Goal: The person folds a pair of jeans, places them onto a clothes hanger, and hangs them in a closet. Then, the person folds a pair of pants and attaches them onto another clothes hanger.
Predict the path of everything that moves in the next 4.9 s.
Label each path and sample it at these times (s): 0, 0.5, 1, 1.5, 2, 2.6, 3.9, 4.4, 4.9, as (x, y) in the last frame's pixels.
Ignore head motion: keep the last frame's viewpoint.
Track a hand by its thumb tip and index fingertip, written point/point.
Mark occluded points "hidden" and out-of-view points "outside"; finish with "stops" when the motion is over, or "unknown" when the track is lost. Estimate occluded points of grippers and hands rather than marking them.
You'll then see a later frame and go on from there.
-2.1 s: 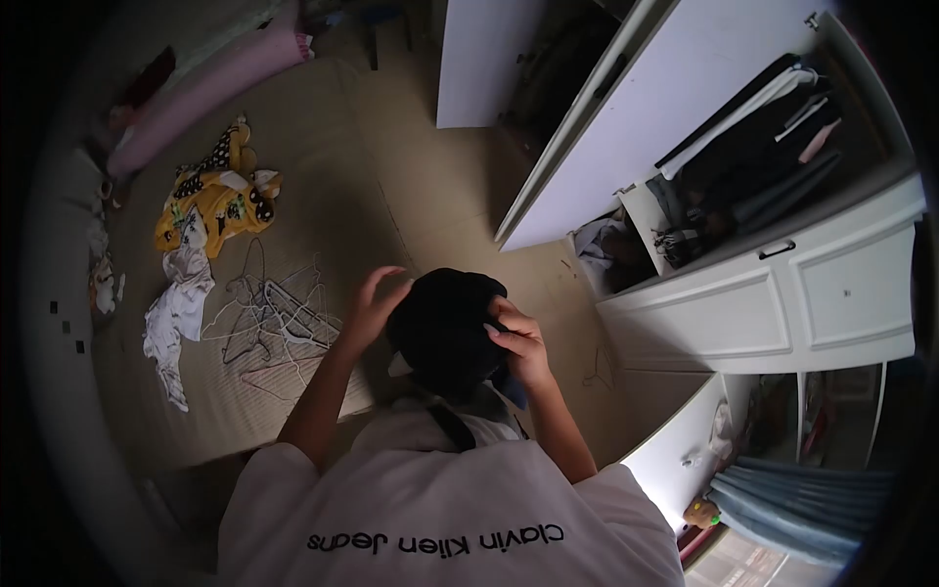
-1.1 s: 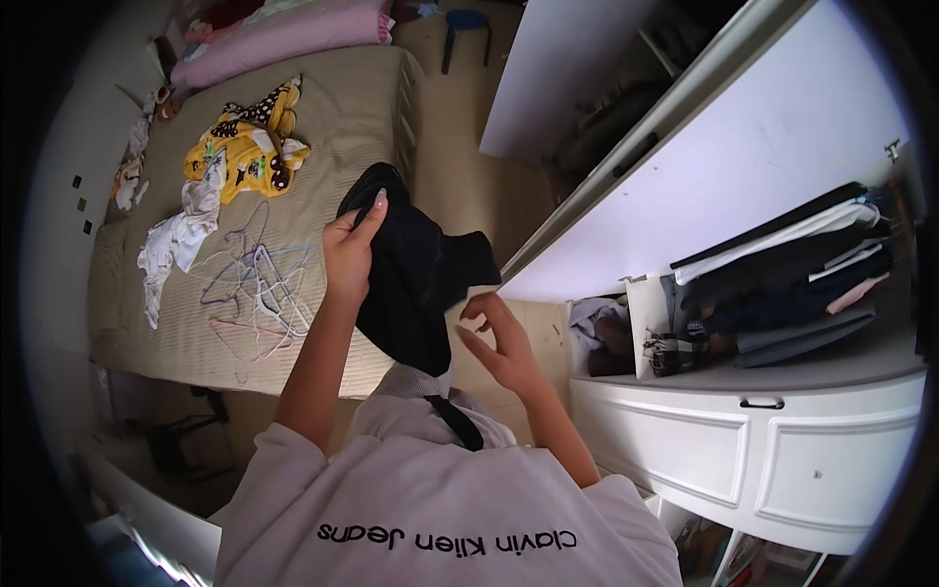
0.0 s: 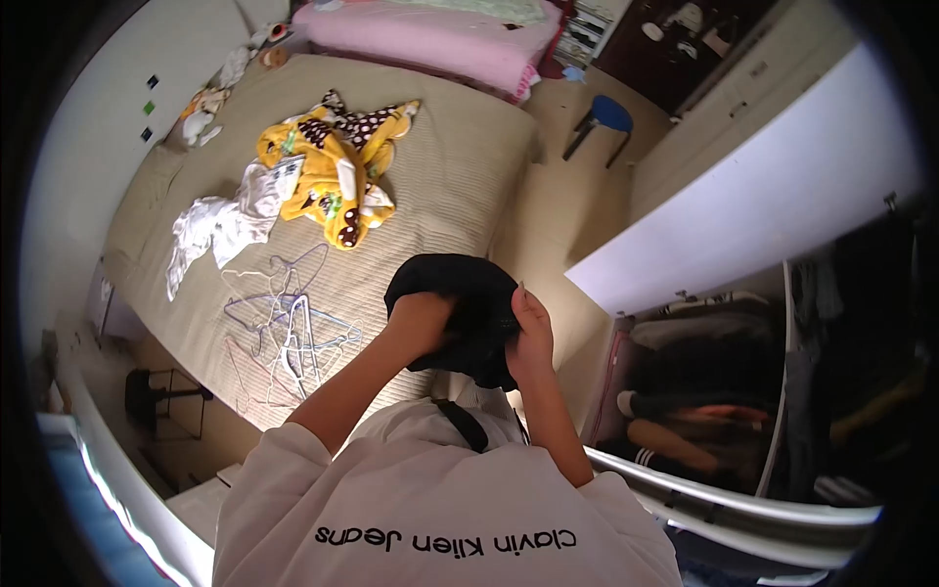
dark blue jeans: (462, 316) (430, 260) (433, 185) (413, 156) (384, 138) (387, 215) (445, 215) (469, 206) (477, 202)
left hand: (453, 326)/(448, 310) (426, 227)/(414, 234) (434, 148)/(425, 152) (405, 212)/(364, 200) (382, 281)/(382, 285) (371, 329)/(360, 344) (427, 138)/(435, 151) (495, 215)/(489, 199) (516, 218)/(509, 221)
right hand: (520, 290)/(499, 286) (449, 226)/(444, 242) (423, 191)/(413, 159) (413, 60)/(403, 67) outside (418, 70)/(434, 70) (458, 250)/(464, 248) (489, 211)/(493, 225) (499, 195)/(511, 211)

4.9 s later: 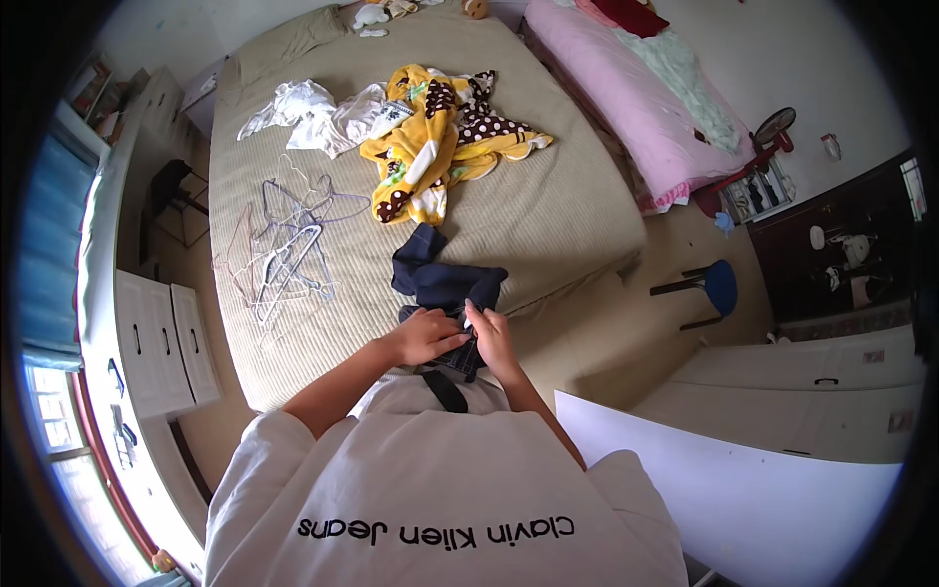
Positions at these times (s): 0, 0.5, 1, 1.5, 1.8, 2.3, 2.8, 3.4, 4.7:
dark blue jeans: (445, 293) (454, 295) (446, 306) (443, 292) (429, 289) (433, 314) (438, 307) (443, 308) (479, 299)
left hand: (462, 342)/(462, 336) (447, 362)/(462, 320) (430, 301)/(447, 275) (419, 234)/(446, 232) (389, 227)/(411, 227) (369, 299)/(364, 268) (374, 319)/(358, 295) (395, 316)/(376, 326) (367, 199)/(373, 211)
right hand: (471, 305)/(474, 328) (474, 303)/(478, 318) (483, 307)/(477, 299) (434, 348)/(457, 317) (471, 327)/(485, 312) (498, 302)/(503, 288) (485, 295)/(495, 288) (471, 279)/(471, 294) (615, 294)/(612, 282)

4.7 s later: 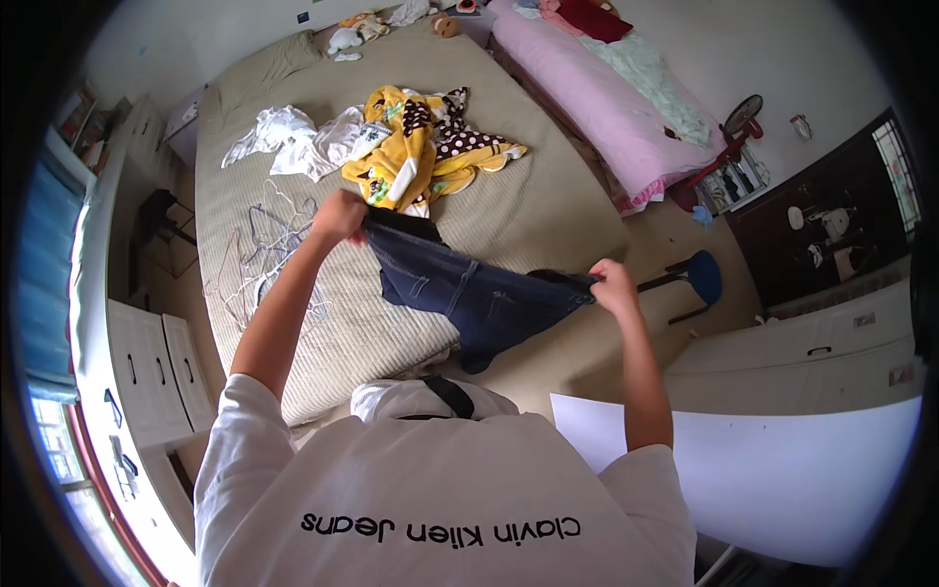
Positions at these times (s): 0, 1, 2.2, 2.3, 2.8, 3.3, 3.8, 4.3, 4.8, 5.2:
dark blue jeans: (469, 296) (562, 296) (586, 314) (577, 312) (579, 314) (610, 320) (590, 325) (561, 305) (532, 278) (520, 257)
left hand: (358, 210)/(365, 220) (487, 165)/(497, 171) (576, 220)/(587, 226) (566, 216)/(578, 223) (483, 193)/(503, 199) (623, 233)/(651, 227) (628, 240)/(631, 216) (570, 262)/(597, 248) (495, 249)/(500, 237) (462, 205)/(447, 183)
right hand: (597, 283)/(593, 272) (720, 300)/(713, 292) (679, 350)/(679, 336) (667, 339)/(668, 326) (699, 330)/(689, 328) (664, 260)/(657, 250) (645, 257)/(636, 245) (611, 236)/(613, 237) (579, 222)/(580, 222) (583, 208)/(586, 210)

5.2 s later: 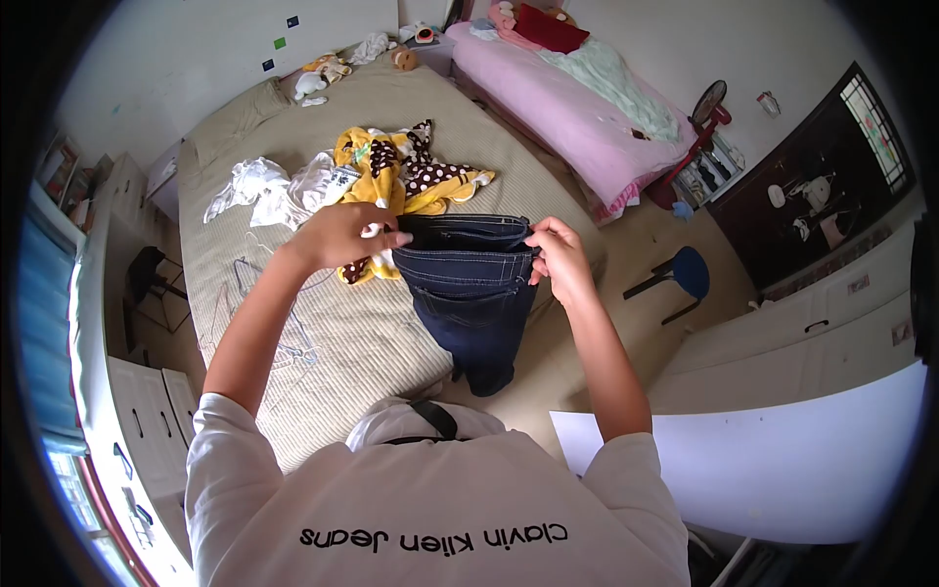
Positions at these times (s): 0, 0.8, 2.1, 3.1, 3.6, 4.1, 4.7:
dark blue jeans: (469, 293) (412, 286) (588, 194) (657, 301) (696, 322) (723, 324) (677, 278)
left hand: (405, 253)/(393, 231) (356, 239)/(340, 241) (549, 127)/(547, 82) (637, 260)/(640, 255) (558, 295)/(552, 282) (526, 335)/(529, 332) (492, 397)/(492, 389)
right hand: (528, 236)/(532, 237) (509, 192)/(492, 191) (771, 153)/(771, 143) (772, 320)/(787, 312) (800, 335)/(815, 325) (847, 361)/(854, 354) (831, 278)/(837, 267)

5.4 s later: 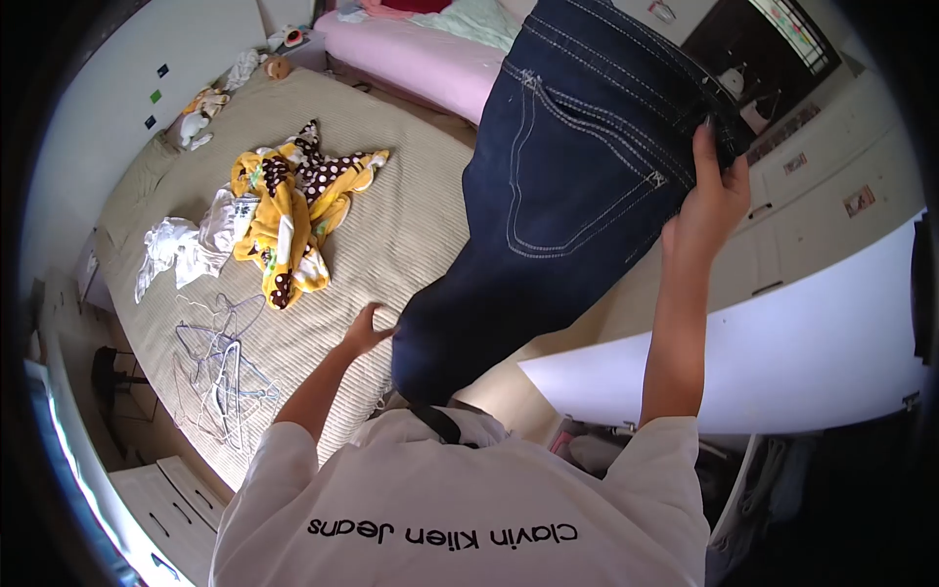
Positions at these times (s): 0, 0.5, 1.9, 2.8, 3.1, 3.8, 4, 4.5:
dark blue jeans: (565, 198) (455, 184) (244, 393) (252, 392) (261, 395) (256, 400) stops
cream wire hanger: hidden hidden (252, 425) (252, 425) (252, 425) (256, 421) (270, 418) (270, 418)
left hand: (394, 331)/(382, 307) (389, 222)/(366, 168) (243, 431)/(237, 421) (245, 435)/(239, 420) (241, 429)/(237, 420) (245, 404)/(247, 397) (224, 421)/(216, 417) (240, 425)/(230, 422)
right hand: (702, 125)/(710, 113) (592, 99)/(595, 74) (256, 367)/(255, 361) (258, 387)/(257, 382) (267, 394)/(267, 388) (264, 405)/(263, 397) (269, 409)/(268, 401) (261, 414)/(260, 407)

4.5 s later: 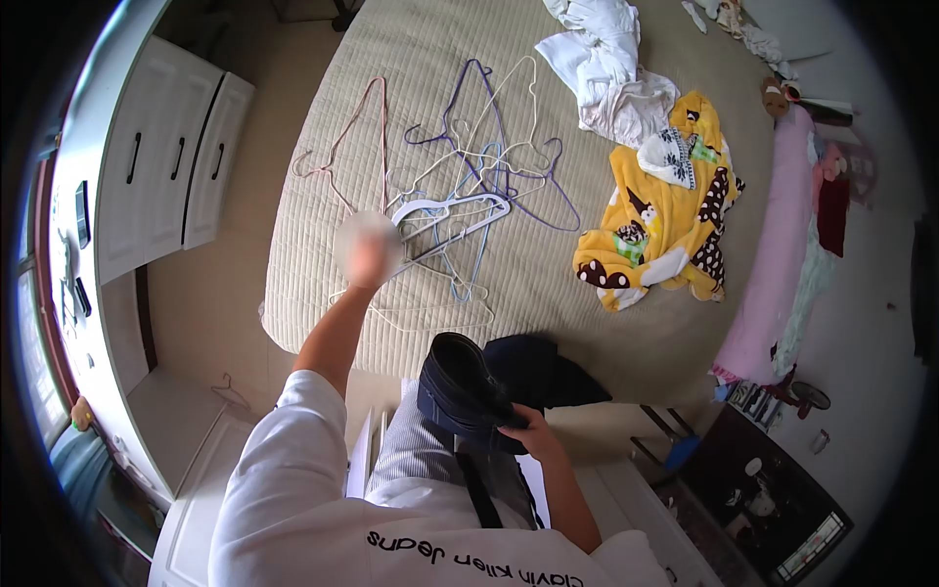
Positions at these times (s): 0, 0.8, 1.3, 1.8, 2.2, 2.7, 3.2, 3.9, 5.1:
dark blue jeans: (489, 389) (493, 402) (510, 424) (545, 466) (582, 517) (611, 519) (633, 506) (614, 507) (598, 535)
white plastic hanger: (437, 223) (433, 232) (447, 226) (494, 268) (626, 386) (653, 432) (640, 455) (650, 472) (634, 464)
left hand: (384, 252)/(379, 231) (383, 277)/(385, 246) (396, 272)/(394, 270) (437, 346)/(452, 311) (555, 489)/(584, 468) (592, 534)/(620, 514) (584, 555)/(616, 537) (596, 560)/(619, 547) (593, 535)/(630, 523)
right hand: (498, 430)/(496, 406) (493, 442)/(492, 418) (511, 460)/(511, 436) (566, 491)/(564, 469) (616, 522)/(622, 500) (656, 511)/(664, 497) (693, 491)/(693, 475) (670, 489)/(680, 465) (642, 506)/(639, 488)

